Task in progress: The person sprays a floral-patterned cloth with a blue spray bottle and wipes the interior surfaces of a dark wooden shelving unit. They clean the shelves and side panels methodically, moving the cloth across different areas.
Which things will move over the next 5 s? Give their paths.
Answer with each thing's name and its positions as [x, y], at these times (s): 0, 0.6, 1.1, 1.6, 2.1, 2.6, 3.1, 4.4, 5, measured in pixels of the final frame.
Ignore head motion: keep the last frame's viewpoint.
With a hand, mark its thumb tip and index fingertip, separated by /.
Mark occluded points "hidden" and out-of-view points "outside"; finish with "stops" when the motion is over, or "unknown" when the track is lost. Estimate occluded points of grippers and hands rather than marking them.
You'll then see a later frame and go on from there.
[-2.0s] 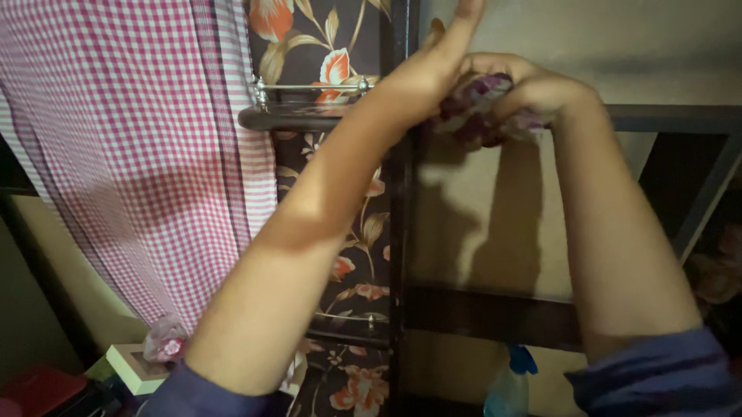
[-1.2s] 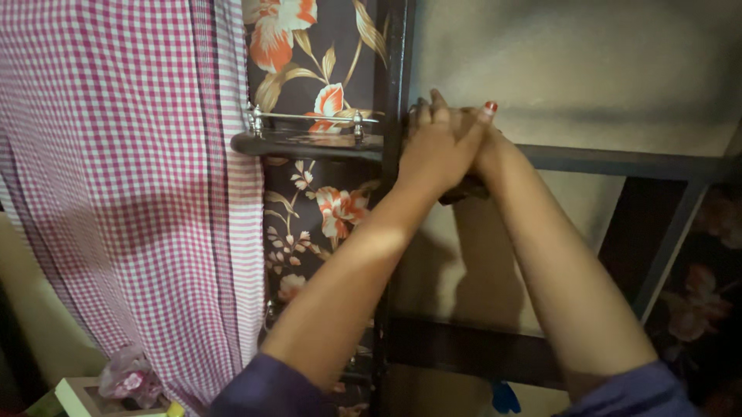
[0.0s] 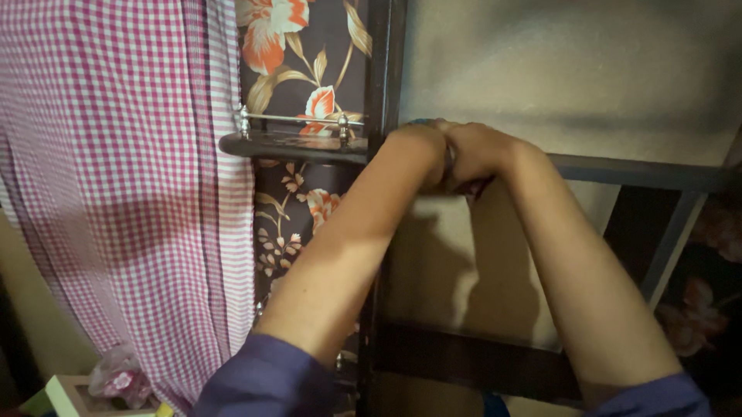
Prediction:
purple floral cloth: [454, 162] [452, 150] [495, 151] [563, 161] [638, 168] [684, 174] [708, 177] outside outside
left hand: [426, 182]/[432, 168] [439, 156]/[444, 141] [480, 157]/[484, 140] [537, 177]/[548, 149] [609, 184]/[622, 159] [661, 192]/[662, 168] [710, 206]/[691, 172] outside [737, 181]/outside
right hand: [446, 187]/[427, 132] [467, 168]/[454, 133] [498, 178]/[495, 132] [583, 191]/[557, 136] [643, 196]/[632, 137] [686, 203]/[674, 137] outside/[714, 139] outside outside

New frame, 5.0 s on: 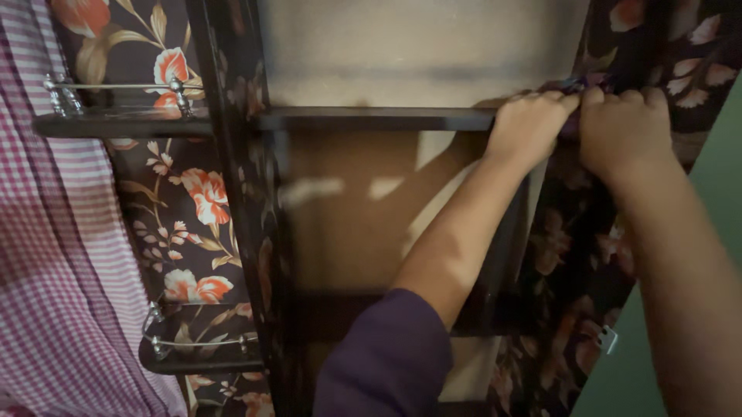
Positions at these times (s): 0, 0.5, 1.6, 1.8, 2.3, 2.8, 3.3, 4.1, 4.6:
purple floral cloth: [576, 104] [548, 156] [494, 160] [466, 161] [449, 161] [459, 147] [443, 144] [374, 142] [323, 145]
left hand: [549, 115]/[571, 98] [512, 181]/[537, 168] [475, 196]/[492, 139] [454, 222]/[448, 207] [427, 149]/[420, 138] [365, 132]/[419, 112] [338, 125]/[396, 127] [259, 122]/[334, 121] [218, 128]/[265, 111]
right hand: [594, 131]/[601, 104] [519, 209]/[557, 164] [513, 150]/[494, 123] [506, 141]/[488, 119] [514, 177]/[457, 165] [581, 135]/[505, 116] [552, 114]/[500, 97] [472, 107]/[435, 114] [416, 109]/[371, 114]

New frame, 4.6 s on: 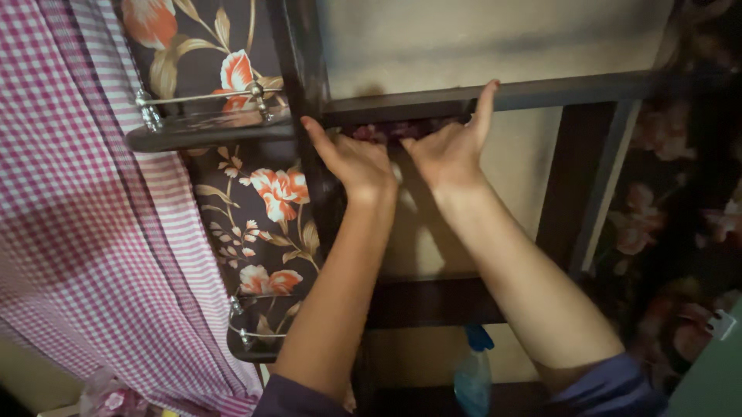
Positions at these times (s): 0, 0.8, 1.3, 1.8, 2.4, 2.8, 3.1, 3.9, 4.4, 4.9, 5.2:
purple floral cloth: [400, 131] [433, 149] [436, 130] [487, 128] [504, 128] [504, 130] [519, 130] [479, 129] [423, 133] [478, 139] [609, 139]
left hand: [303, 122]/[340, 101] [337, 154]/[356, 136] [326, 117]/[356, 91] [380, 131]/[397, 105] [406, 137]/[424, 108] [423, 136]/[440, 116] [435, 130]/[460, 110] [381, 133]/[400, 108] [339, 139]/[347, 136] [375, 163]/[388, 131] [509, 163]/[516, 143]
right hand: [502, 85]/[442, 93] [494, 139]/[486, 129] [497, 116]/[490, 102] [564, 117]/[562, 100] [564, 113]/[559, 99] [560, 109]/[555, 96] [572, 111]/[562, 96] [550, 108]/[539, 87] [487, 115]/[480, 100] [569, 126]/[555, 109] [699, 134]/[680, 106]

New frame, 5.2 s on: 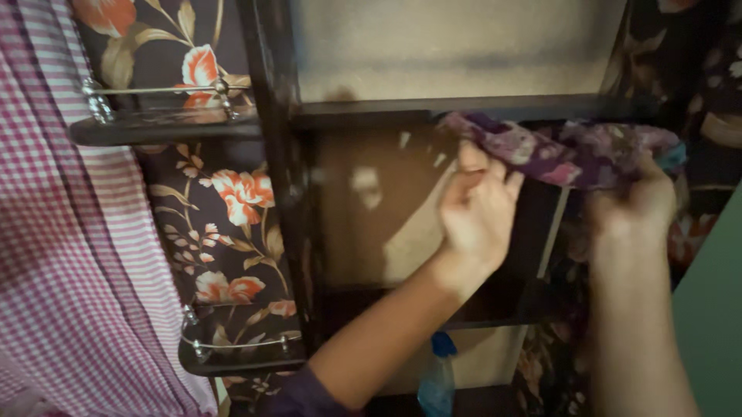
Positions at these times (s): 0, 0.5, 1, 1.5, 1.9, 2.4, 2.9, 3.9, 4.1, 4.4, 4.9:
purple floral cloth: [565, 152] [639, 152] [626, 157] [600, 147] [588, 150] [585, 163] [572, 186] [539, 305] [537, 304] [532, 302] [553, 251]
left hand: [476, 171]/[483, 152] [608, 191]/[622, 122] [592, 196]/[586, 166] [577, 187]/[545, 158] [580, 156]/[559, 117] [579, 164]/[558, 124] [575, 167]/[554, 126] stops
right hand: [640, 149]/[624, 124] [684, 152]/[666, 113] [625, 193]/[637, 155] [594, 166]/[600, 151] [631, 138]/[590, 125] [586, 151]/[566, 138] [570, 185]/[546, 188] [550, 260]/[527, 274] [548, 260]/[523, 277] [536, 268]/[524, 286] [565, 200]/[541, 222]

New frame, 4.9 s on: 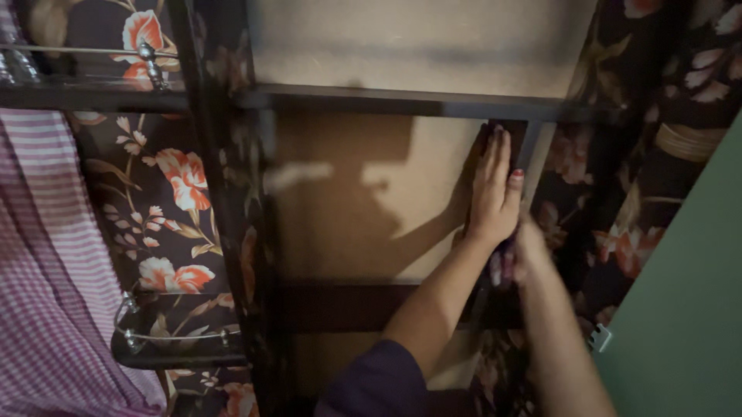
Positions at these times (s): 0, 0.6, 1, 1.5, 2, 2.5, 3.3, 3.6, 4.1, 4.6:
purple floral cloth: [506, 255] [527, 192] [504, 265] [490, 303] [492, 314] [589, 169] [552, 181] [545, 182] [539, 207] [543, 215]
right hand: [520, 205]/[496, 225] [541, 169]/[511, 156] [519, 234]/[489, 236] [502, 262]/[478, 275] [497, 265]/[478, 283] [586, 180]/[619, 157] [516, 158]/[528, 151] [502, 156]/[512, 133] [509, 189]/[514, 173] [497, 204]/[519, 180]

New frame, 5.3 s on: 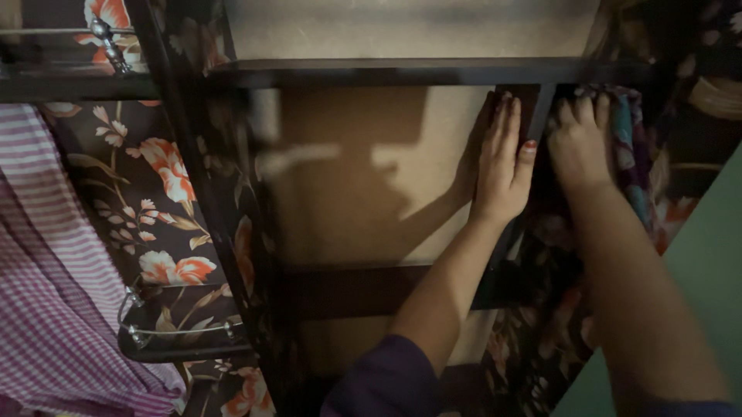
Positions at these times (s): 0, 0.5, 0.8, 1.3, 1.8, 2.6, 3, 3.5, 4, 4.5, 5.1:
purple floral cloth: [617, 139] [616, 138] [610, 140] [613, 147] [591, 199] [560, 271] [545, 282] [526, 282] [463, 274] [441, 315] [446, 280]
left hand: [531, 140]/[514, 98] [532, 149]/[532, 105] [533, 148]/[535, 106] [554, 167]/[580, 126] [563, 207]/[588, 174] [541, 265]/[539, 264] [560, 290]/[539, 270] [577, 317]/[554, 291] [539, 331]/[539, 287] [439, 288]/[433, 265] [431, 325]/[436, 278]
right hand: [545, 134]/[552, 114] [554, 145]/[555, 109] [543, 152]/[559, 109] [552, 130]/[561, 92] [557, 178]/[581, 152] [541, 237]/[538, 218] [539, 259]/[537, 241] [546, 281]/[544, 261] [472, 281]/[469, 257] [438, 288]/[434, 271] [448, 294]/[447, 271]

